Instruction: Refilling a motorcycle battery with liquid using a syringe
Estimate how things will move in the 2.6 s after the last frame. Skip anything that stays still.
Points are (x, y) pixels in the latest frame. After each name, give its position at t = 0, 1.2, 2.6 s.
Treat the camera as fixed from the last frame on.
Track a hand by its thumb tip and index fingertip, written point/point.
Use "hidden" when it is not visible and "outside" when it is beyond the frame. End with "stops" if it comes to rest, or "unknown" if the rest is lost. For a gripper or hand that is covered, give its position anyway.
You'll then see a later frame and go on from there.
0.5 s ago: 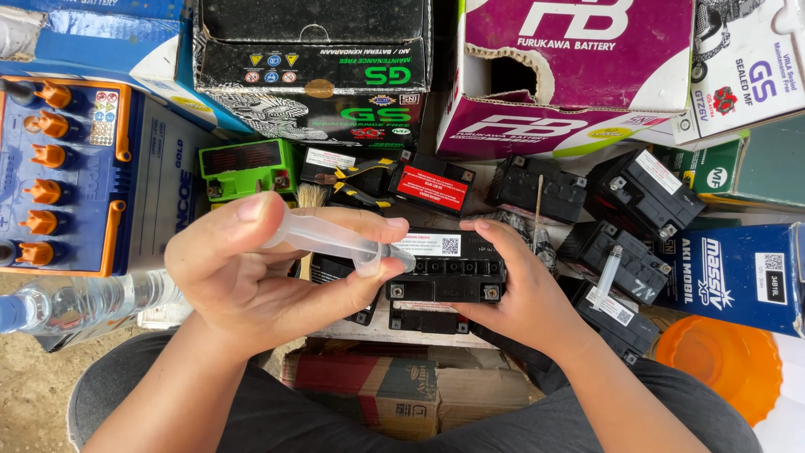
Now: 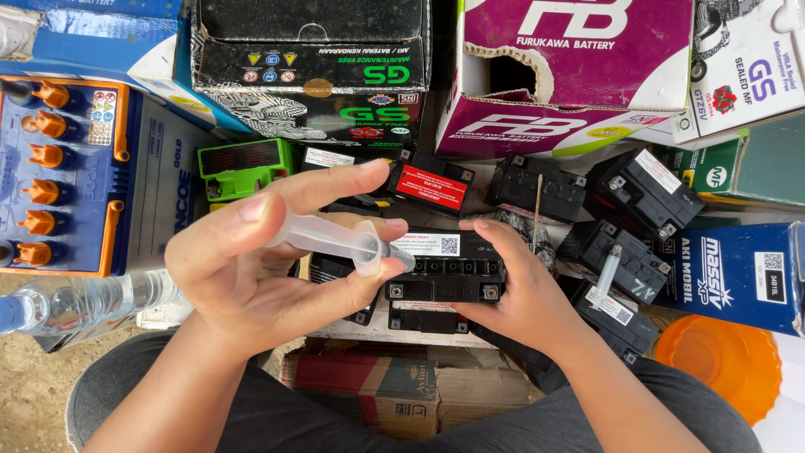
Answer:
left hand: (387, 263)/(280, 187) (390, 267)/(290, 208) (387, 265)/(263, 173)

